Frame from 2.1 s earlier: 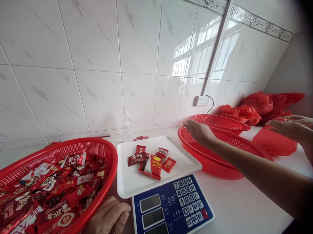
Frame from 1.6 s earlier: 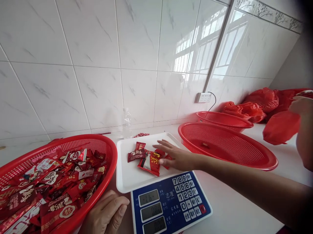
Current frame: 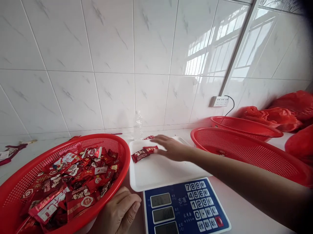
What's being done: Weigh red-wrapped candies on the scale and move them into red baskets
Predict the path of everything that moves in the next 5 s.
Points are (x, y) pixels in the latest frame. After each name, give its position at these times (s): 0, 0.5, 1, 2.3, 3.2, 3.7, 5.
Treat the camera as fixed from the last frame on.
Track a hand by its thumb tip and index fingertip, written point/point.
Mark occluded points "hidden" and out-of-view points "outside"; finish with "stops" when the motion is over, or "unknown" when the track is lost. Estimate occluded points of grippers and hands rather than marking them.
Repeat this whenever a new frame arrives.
handful of red-wrapped candies: hidden hidden hidden (94, 181) (162, 160) (176, 162) (171, 156)
dark red packet with gold lettering: hidden hidden hidden hidden hidden (183, 170) (179, 161)
left hand: (137, 203)/(142, 207) (137, 205)/(139, 213) (138, 208)/(142, 216) (139, 208)/(138, 211) (141, 215)/(143, 219) (158, 177)/(163, 175) (167, 160)/(161, 146)
right hand: (154, 151)/(150, 141) (166, 142)/(165, 142) (172, 138)/(168, 136) (102, 190)/(94, 183) (160, 154)/(156, 144) (187, 178)/(172, 169) (173, 161)/(163, 151)

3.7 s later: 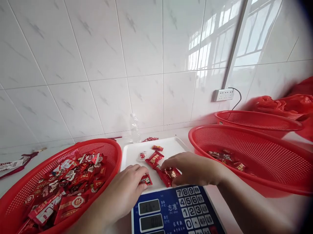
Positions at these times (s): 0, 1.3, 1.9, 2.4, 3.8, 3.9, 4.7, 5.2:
handful of red-wrapped candies: (160, 167) (156, 161) (157, 161) (152, 163) stops
dark red packet with gold lettering: (171, 174) (169, 165) (170, 161) (167, 151) (143, 148) (144, 148) (147, 150) (147, 151)
left hand: (145, 182)/(150, 180) (154, 165)/(151, 150) (147, 169)/(152, 153) (141, 157)/(147, 149) (142, 146)/(145, 149) (143, 146)/(146, 150) (145, 148)/(150, 148) (145, 148)/(150, 147)
right hand: (175, 183)/(161, 173) (161, 166)/(155, 155) (172, 161)/(160, 158) (167, 151)/(160, 148) (156, 173)/(147, 162) (157, 174)/(148, 163) (161, 154)/(158, 157) (163, 148)/(157, 143)

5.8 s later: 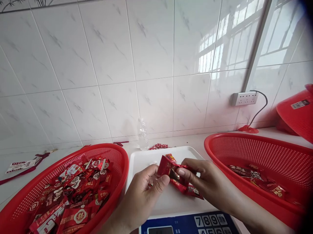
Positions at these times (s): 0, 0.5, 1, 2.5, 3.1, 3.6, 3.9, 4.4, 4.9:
handful of red-wrapped candies: (183, 186) (183, 186) (183, 186) (169, 176) (166, 179) (164, 179) (163, 177) stops
dark red packet with gold lettering: (171, 170) (180, 170) (175, 165) (174, 172) (180, 179) (181, 180) (180, 181) (180, 176) (181, 179)
left hand: (169, 173)/(174, 175) (157, 186)/(161, 182) (168, 189)/(164, 171) (190, 213)/(177, 179) (165, 195)/(162, 169) (164, 193)/(164, 165) (164, 185)/(159, 161) (166, 187)/(159, 161) (170, 193)/(158, 163)
right hand: (175, 167)/(188, 182) (181, 165)/(191, 176) (187, 163)/(183, 169) (183, 173)/(171, 164) (181, 179)/(170, 171) (183, 184)/(167, 171) (184, 188)/(168, 172) (182, 183)/(172, 171) (184, 193)/(170, 174)

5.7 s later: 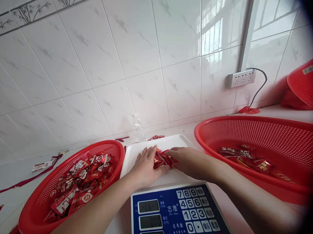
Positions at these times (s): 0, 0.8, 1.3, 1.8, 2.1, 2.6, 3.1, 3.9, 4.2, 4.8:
handful of red-wrapped candies: (162, 159) (156, 162) stops
red candy with round white label: hidden hidden hidden hidden hidden hidden hidden hidden (104, 167) (126, 156)
left hand: (170, 166)/(155, 146) (157, 151)/(152, 141) (110, 181)/(111, 174) unknown
right hand: (174, 161)/(168, 163) (169, 155)/(163, 151) (169, 154)/(164, 148) (170, 156)/(165, 150) (172, 156)/(166, 147) (170, 157)/(164, 150) (170, 158)/(164, 151) (166, 160)/(158, 151) (167, 161)/(160, 153) (171, 165)/(163, 158)

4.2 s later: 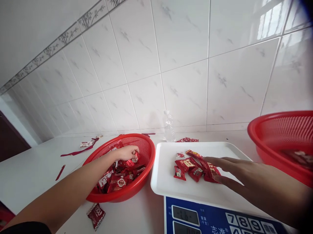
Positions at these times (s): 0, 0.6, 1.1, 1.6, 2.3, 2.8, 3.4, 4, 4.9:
handful of red-wrapped candies: (188, 166) (188, 166) (188, 166) (199, 166) (192, 164) stops
dark red packet with gold lettering: (210, 170) (210, 170) (210, 170) (213, 169) (216, 173) (214, 159) (261, 176) outside hidden
red candy with round white label: (134, 157) (161, 153) (179, 156) (186, 157) (200, 161) hidden hidden hidden hidden
left hand: (137, 159)/(138, 157) (162, 144)/(159, 144) (179, 145)/(178, 146) (211, 173)/(200, 154) (202, 171)/(196, 142) (198, 157)/(198, 144) (186, 177)/(188, 169) (184, 177)/(189, 169) (188, 173)/(186, 165)
right hand: (214, 171)/(201, 158) (220, 177)/(205, 166) (219, 177)/(208, 170) (221, 179)/(220, 180) (222, 179)/(213, 176) (222, 159)/(214, 162) (252, 168)/(233, 155) (205, 163)/(195, 160) (225, 187)/(213, 178)

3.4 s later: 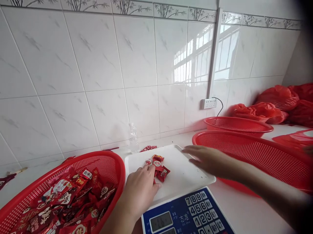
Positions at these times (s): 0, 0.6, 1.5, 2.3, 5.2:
dark red packet with gold lettering: (196, 162) (227, 165) hidden hidden hidden
left hand: (158, 182)/(158, 175) (157, 183)/(159, 174) (158, 178)/(156, 171) (147, 170)/(154, 153) (109, 203)/(107, 188)
right hand: (192, 159)/(182, 153) (168, 165)/(161, 165) (183, 178)/(174, 175) (157, 175)/(151, 156) unknown

